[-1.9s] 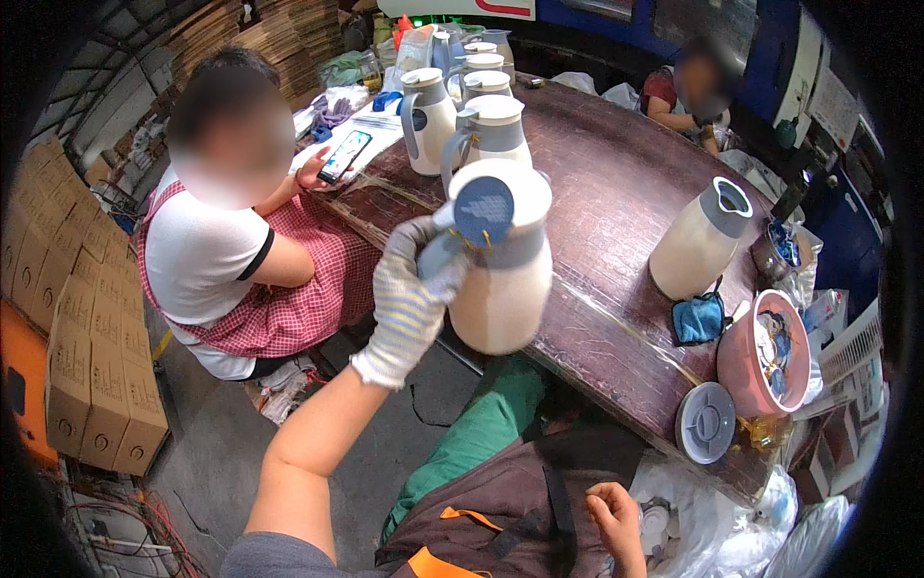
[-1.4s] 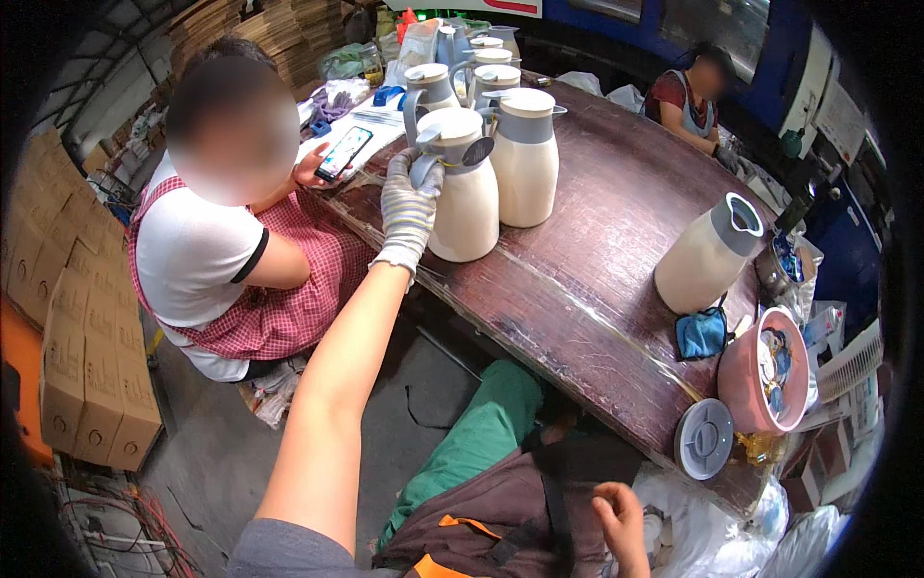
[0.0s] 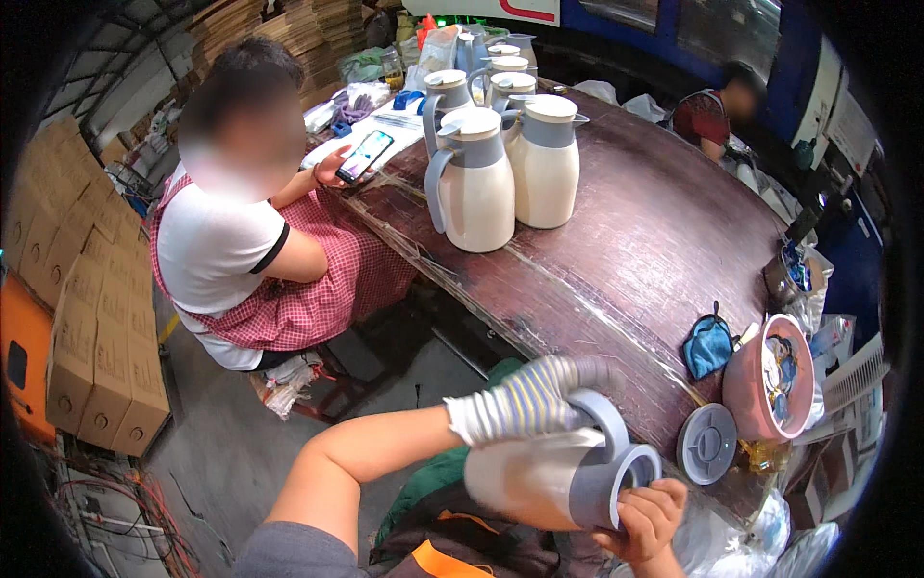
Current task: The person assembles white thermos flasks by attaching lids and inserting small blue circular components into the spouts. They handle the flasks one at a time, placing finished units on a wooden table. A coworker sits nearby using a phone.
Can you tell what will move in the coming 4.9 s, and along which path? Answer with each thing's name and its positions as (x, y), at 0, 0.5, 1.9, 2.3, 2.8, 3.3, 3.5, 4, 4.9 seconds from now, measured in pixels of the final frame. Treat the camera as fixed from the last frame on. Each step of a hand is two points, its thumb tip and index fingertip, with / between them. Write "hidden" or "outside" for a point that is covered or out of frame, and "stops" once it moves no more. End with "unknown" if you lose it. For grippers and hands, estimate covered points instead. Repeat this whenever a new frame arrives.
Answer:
white thermos flask: (556, 480) (576, 482) (580, 501) (563, 499) (529, 510) (551, 496) (530, 505) (549, 501) (587, 470)
white flask lid: hidden hidden (677, 526) (626, 508) (561, 548) (620, 500) (567, 543) (626, 476) (633, 412)
left hand: (589, 425)/(604, 384) (585, 464)/(589, 450) (580, 498)/(596, 479) (556, 510)/(580, 482) (611, 471)/(620, 462) (577, 474)/(599, 451) (594, 473)/(605, 465) (579, 521)/(589, 502) (601, 478)/(602, 475)
right hand: (606, 522)/(633, 500) (590, 560)/(600, 562) (666, 547)/(698, 495) (596, 526)/(637, 473) (541, 567)/(537, 533) (585, 536)/(612, 477) outside/(531, 539) (618, 489)/(626, 448) (772, 408)/(788, 382)

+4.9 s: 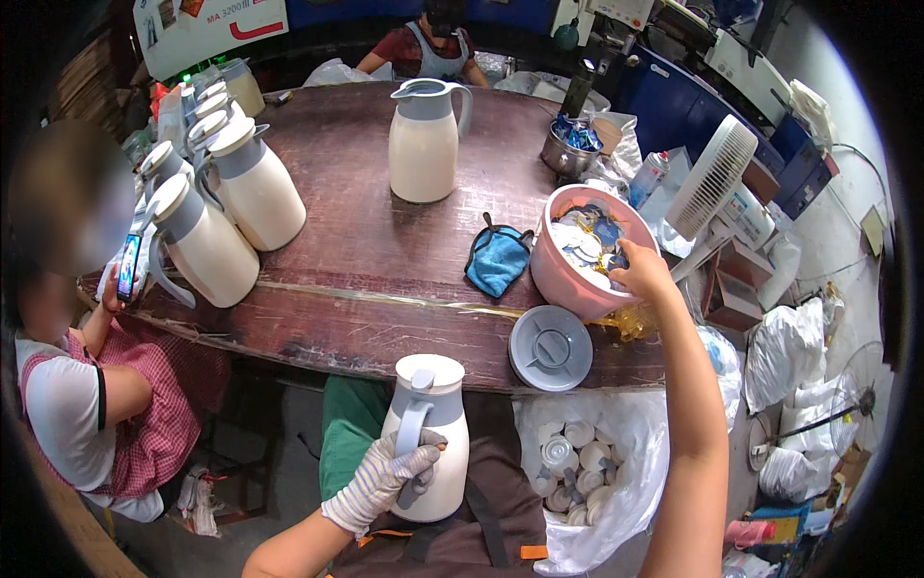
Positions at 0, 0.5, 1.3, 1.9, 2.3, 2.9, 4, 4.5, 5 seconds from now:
white thermos flask: (429, 445) (425, 444) (427, 446) (428, 448) (415, 456) (421, 458) (397, 479) (399, 475) (391, 472)
white flask lid: (429, 373) (423, 376) (424, 374) (422, 378) (400, 389) (414, 384) (392, 422) (392, 422) (376, 415)
round blue tag with gold string: (618, 260) (620, 282) (410, 429) (402, 425) (426, 418) (464, 405) (477, 471) (467, 494) (375, 476)
left hand: (436, 450)/(442, 445) (397, 423)/(434, 441) (406, 434)/(408, 428) (395, 427)/(399, 425) (399, 447)/(401, 434) (431, 443)/(412, 402) (391, 450)/(375, 428) (383, 458)/(366, 428) (365, 455)/(346, 433)
right hand: (618, 275)/(623, 243) (621, 271)/(613, 271) (465, 425)/(451, 428) (487, 440)/(475, 434) (451, 436)/(460, 386) (467, 405)/(463, 382) (482, 470)/(473, 475) (467, 483)/(457, 484) (459, 477)/(449, 457)

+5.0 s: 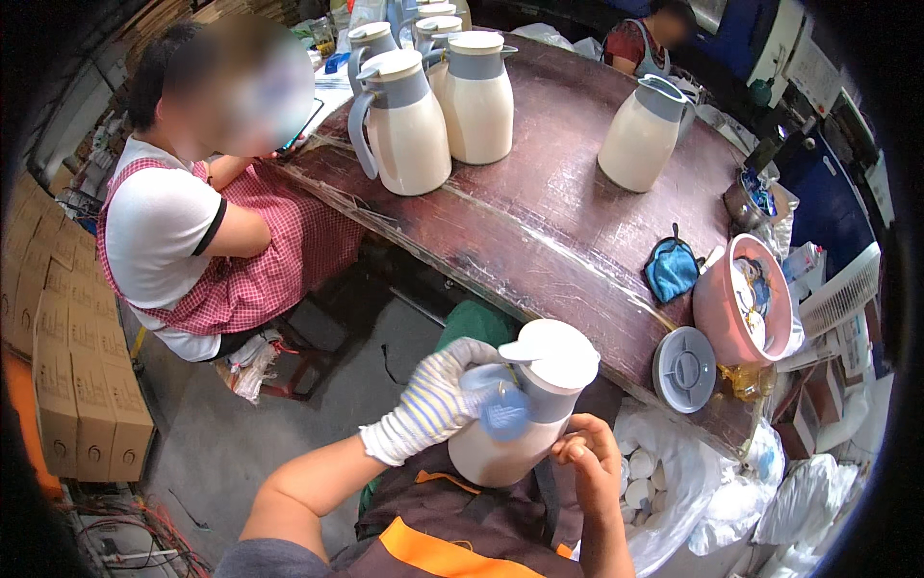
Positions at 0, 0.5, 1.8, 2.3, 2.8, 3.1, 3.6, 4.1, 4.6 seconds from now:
white thermos flask: (517, 416) (494, 161) (471, 127) stops
white thermos flask: (642, 136) (642, 136) (637, 136) (560, 410) (545, 455) (539, 469) (542, 411) (558, 423) (558, 423)
white flask lid: (556, 353) (494, 91) (468, 60) stops
round blue tag with gold string: (505, 413) (474, 167) hidden hidden hidden hidden hidden hidden hidden
left hand: (508, 388)/(497, 360) (479, 141)/(457, 124) (495, 225)/(494, 209) (558, 315)/(564, 298) (553, 410)/(569, 384) (546, 427)/(560, 398) (531, 406)/(546, 383) (564, 416)/(575, 387) (566, 415)/(572, 389)
right hand: (570, 447)/(568, 425) (545, 451)/(556, 416) (651, 132)/(670, 118) (615, 447)/(641, 395) (567, 492)/(579, 458) (554, 504)/(578, 459) (629, 479)/(631, 474) (596, 458)/(607, 457) (621, 440)/(622, 437)

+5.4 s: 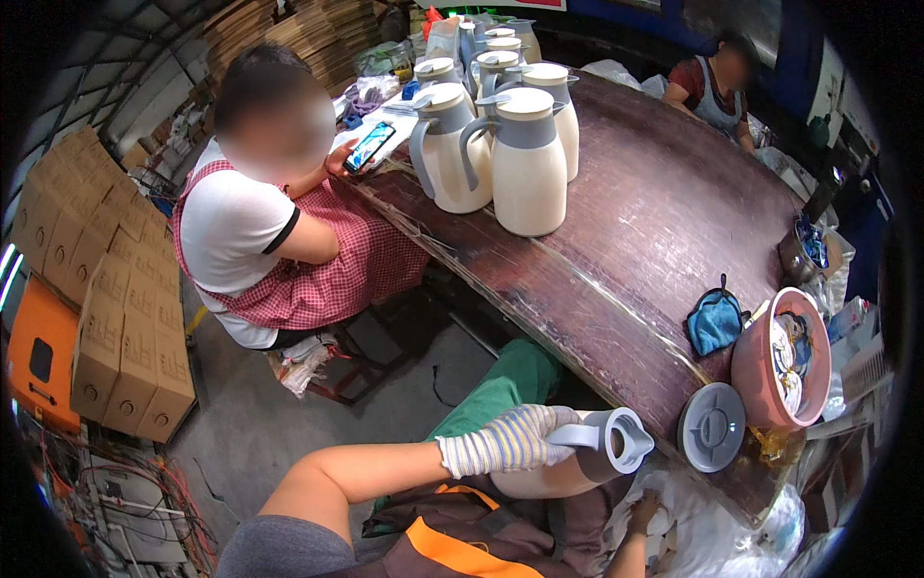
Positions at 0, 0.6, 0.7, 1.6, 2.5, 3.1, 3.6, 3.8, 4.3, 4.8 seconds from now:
white thermos flask: (569, 460) (569, 460) (573, 462) (554, 465) (522, 482) (516, 474) (530, 467) (560, 448) (576, 444) (573, 442)
white flask lid: hidden (638, 519) (649, 527) (616, 466) (562, 501) (550, 500) (604, 439) (613, 407) (620, 393) (618, 392)
left hand: (568, 455)/(581, 429) (572, 454)/(585, 430) (577, 459)/(590, 435) (556, 480)/(573, 449) (595, 434)/(603, 423) (579, 435)/(594, 424) (561, 496)/(599, 461) (568, 479)/(576, 473) (581, 460)/(584, 462) (580, 460)/(582, 460)
right hand: (639, 492)/(642, 490) (653, 516)/(648, 511) (664, 528)/(660, 516) (583, 490)/(623, 425) (546, 522)/(549, 476) (517, 560)/(515, 500) (587, 448)/(605, 401) (675, 399)/(689, 365) (786, 353)/(800, 334) (794, 328)/(794, 324)

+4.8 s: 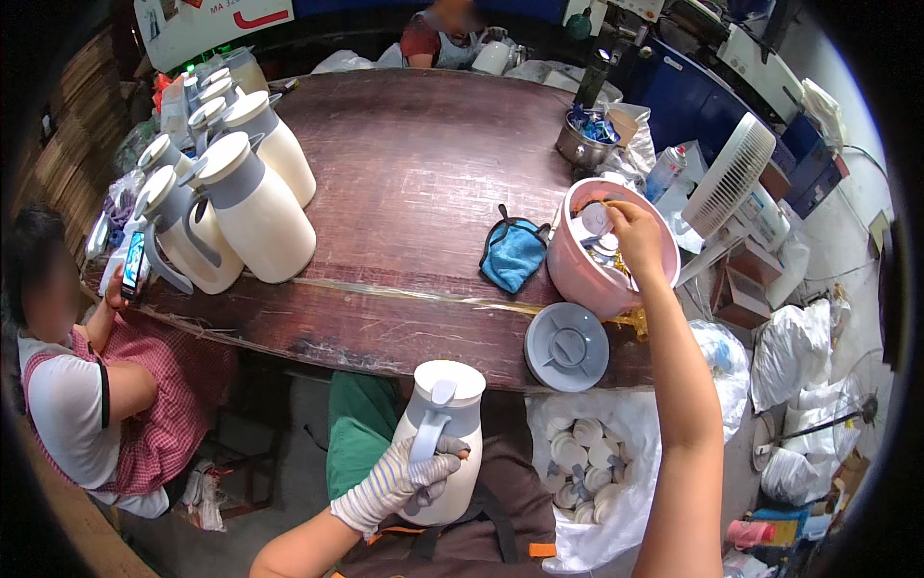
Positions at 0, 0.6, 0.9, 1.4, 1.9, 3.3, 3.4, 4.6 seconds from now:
white thermos flask: (439, 448) (433, 456) (433, 456) (431, 456) (429, 463) (407, 475) (406, 476) (269, 267)
white flask lid: (449, 381) (445, 379) (457, 380) (453, 378) (455, 373) (424, 408) (425, 409) (245, 203)
round blue tag with gold string: (595, 220) (624, 244) (454, 451) (397, 428) (420, 435) (480, 464) (481, 466) hidden
left hand: (457, 461)/(461, 456) (409, 426)/(442, 440) (429, 446)/(434, 431) (390, 423)/(387, 413) (412, 456)/(410, 431) (402, 453)/(384, 421) (403, 455)/(385, 424) (315, 361)/(299, 347)
right hand: (610, 212)/(609, 208) (640, 258)/(632, 254) (463, 445)/(462, 442) (489, 481)/(466, 478) (433, 446)/(424, 414) (491, 473)/(499, 471) (493, 472)/(500, 470) (483, 422)/(483, 411)

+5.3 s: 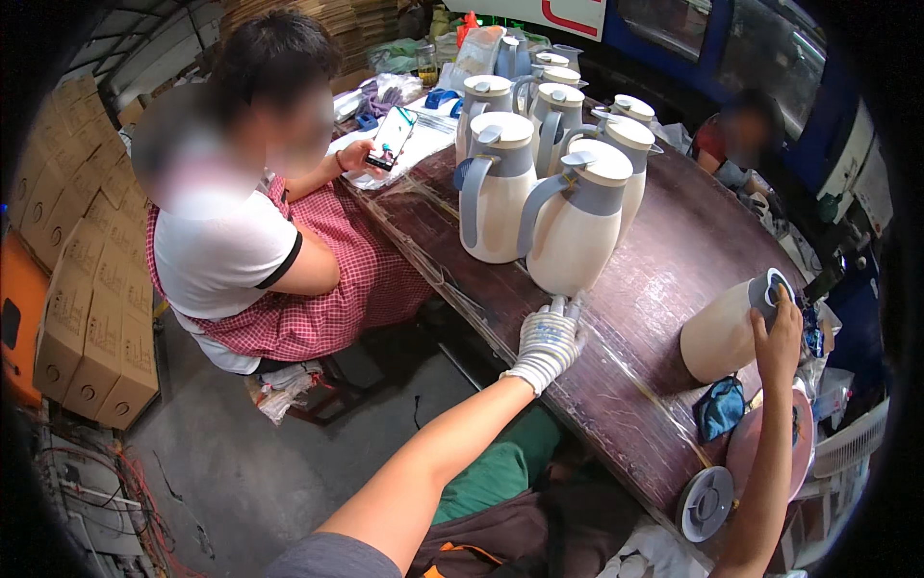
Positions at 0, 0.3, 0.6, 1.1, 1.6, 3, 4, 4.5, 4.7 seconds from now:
white thermos flask: (731, 329) (712, 349) (662, 417) (567, 564) (566, 531) (574, 532) (565, 546) (548, 550) (545, 552)
white flask lid: hidden hidden hidden hidden hidden hidden (639, 555) (614, 574) outside
left hand: (581, 331)/(576, 290) (584, 322)/(574, 283) (608, 361)/(599, 316) (627, 525)/(639, 502) (589, 523)/(603, 502) (597, 525)/(604, 505) (579, 568)/(593, 544) (570, 541)/(599, 518) (581, 528)/(606, 507)
right hand: (761, 313)/(782, 287) (747, 329)/(761, 332) (693, 429)/(723, 417) outside/(637, 567) outside (578, 577)/(590, 570) (609, 569)/(652, 525) outside/(613, 546) outside/(603, 557)

